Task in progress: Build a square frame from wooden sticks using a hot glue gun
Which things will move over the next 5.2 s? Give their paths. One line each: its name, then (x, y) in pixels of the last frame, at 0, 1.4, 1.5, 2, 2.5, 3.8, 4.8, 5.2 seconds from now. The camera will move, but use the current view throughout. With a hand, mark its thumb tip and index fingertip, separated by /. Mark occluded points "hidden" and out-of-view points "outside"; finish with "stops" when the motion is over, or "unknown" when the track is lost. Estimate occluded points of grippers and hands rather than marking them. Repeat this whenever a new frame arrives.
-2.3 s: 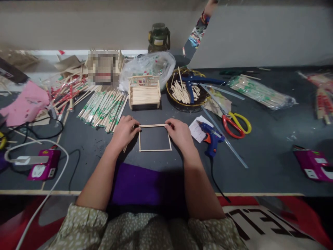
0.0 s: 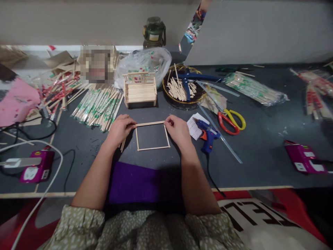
left hand: (135, 125)/(136, 126) (150, 123)/(150, 126) (150, 123)/(150, 126) (150, 124)/(150, 126) (150, 123)/(150, 126) (139, 120)/(142, 120) (133, 125)/(134, 126) (133, 125)/(134, 127)
right hand: (166, 122)/(165, 126) (165, 122)/(161, 122) (168, 122)/(164, 120) (165, 129)/(164, 128) (165, 128)/(162, 124) (159, 128)/(155, 124) stops

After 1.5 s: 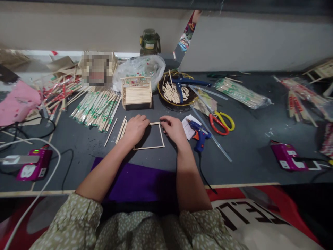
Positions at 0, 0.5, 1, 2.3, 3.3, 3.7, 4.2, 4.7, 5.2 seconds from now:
single wooden stick: (151, 123) (150, 124) (149, 124) (145, 125) (144, 125) (144, 125) (145, 125) (147, 125) (148, 125)
left hand: (147, 124)/(146, 127) (147, 125)/(146, 127) (147, 124)/(146, 126) (136, 121)/(139, 121) (130, 125)/(131, 127) (131, 126)/(131, 127) (139, 126)/(139, 126) (142, 126)/(143, 128) (142, 125)/(143, 127)
right hand: (163, 123)/(159, 122) (160, 130)/(159, 129) (161, 129)/(158, 125) (155, 129)/(151, 125) (155, 129)/(151, 125) (155, 129)/(151, 125) (154, 129)/(151, 125) (167, 125)/(161, 123) (164, 126)/(158, 125)

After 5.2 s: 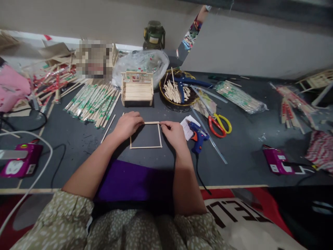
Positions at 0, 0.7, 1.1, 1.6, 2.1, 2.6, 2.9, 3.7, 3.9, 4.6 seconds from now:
single wooden stick: (147, 123) (146, 123) (144, 124) (144, 123) (144, 123) (144, 123) (145, 124) (143, 128) (143, 129) (144, 124)
left hand: (141, 123)/(142, 125) (139, 123)/(142, 123) (127, 123)/(129, 123) (128, 123)/(129, 124) stops
right hand: (163, 125)/(157, 123) (157, 122)/(154, 122) (157, 123)/(154, 122) (157, 123)/(154, 122) (157, 123)/(154, 123) (157, 122)/(154, 122) (161, 123)/(159, 123) (154, 132)/(153, 133) (152, 132)/(152, 134) (157, 124)/(157, 125)

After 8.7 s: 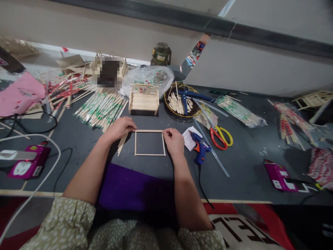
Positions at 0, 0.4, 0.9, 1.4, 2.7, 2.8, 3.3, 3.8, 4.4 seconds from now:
left hand: (134, 130)/(136, 131) (134, 129)/(136, 131) (134, 129)/(136, 131) (134, 129)/(136, 131) (139, 127)/(140, 127) (143, 130)/(143, 128) (145, 130)/(144, 131) stops
right hand: (164, 131)/(162, 134) (164, 131)/(162, 134) (166, 133)/(162, 133) (165, 132)/(162, 133) (162, 131)/(159, 129) (162, 131)/(159, 129) (165, 131)/(162, 130) (166, 132)/(163, 131) (152, 130)/(150, 131)

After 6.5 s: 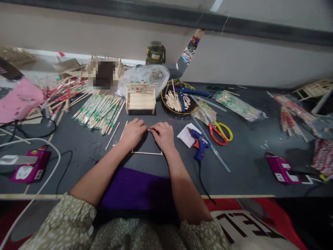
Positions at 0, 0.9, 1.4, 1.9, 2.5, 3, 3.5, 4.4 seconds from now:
left hand: (146, 130)/(145, 132) (145, 130)/(143, 132) (145, 129)/(144, 132) (130, 123)/(131, 123) (131, 128)/(132, 129) (137, 127)/(139, 128) (143, 130)/(143, 131) (144, 130)/(143, 131)
right hand: (150, 129)/(148, 130) (165, 131)/(162, 132) (158, 129)/(155, 129) (156, 129)/(153, 130) (156, 129)/(153, 130) (156, 129)/(153, 130) (161, 128)/(157, 129) (164, 131)/(160, 133)

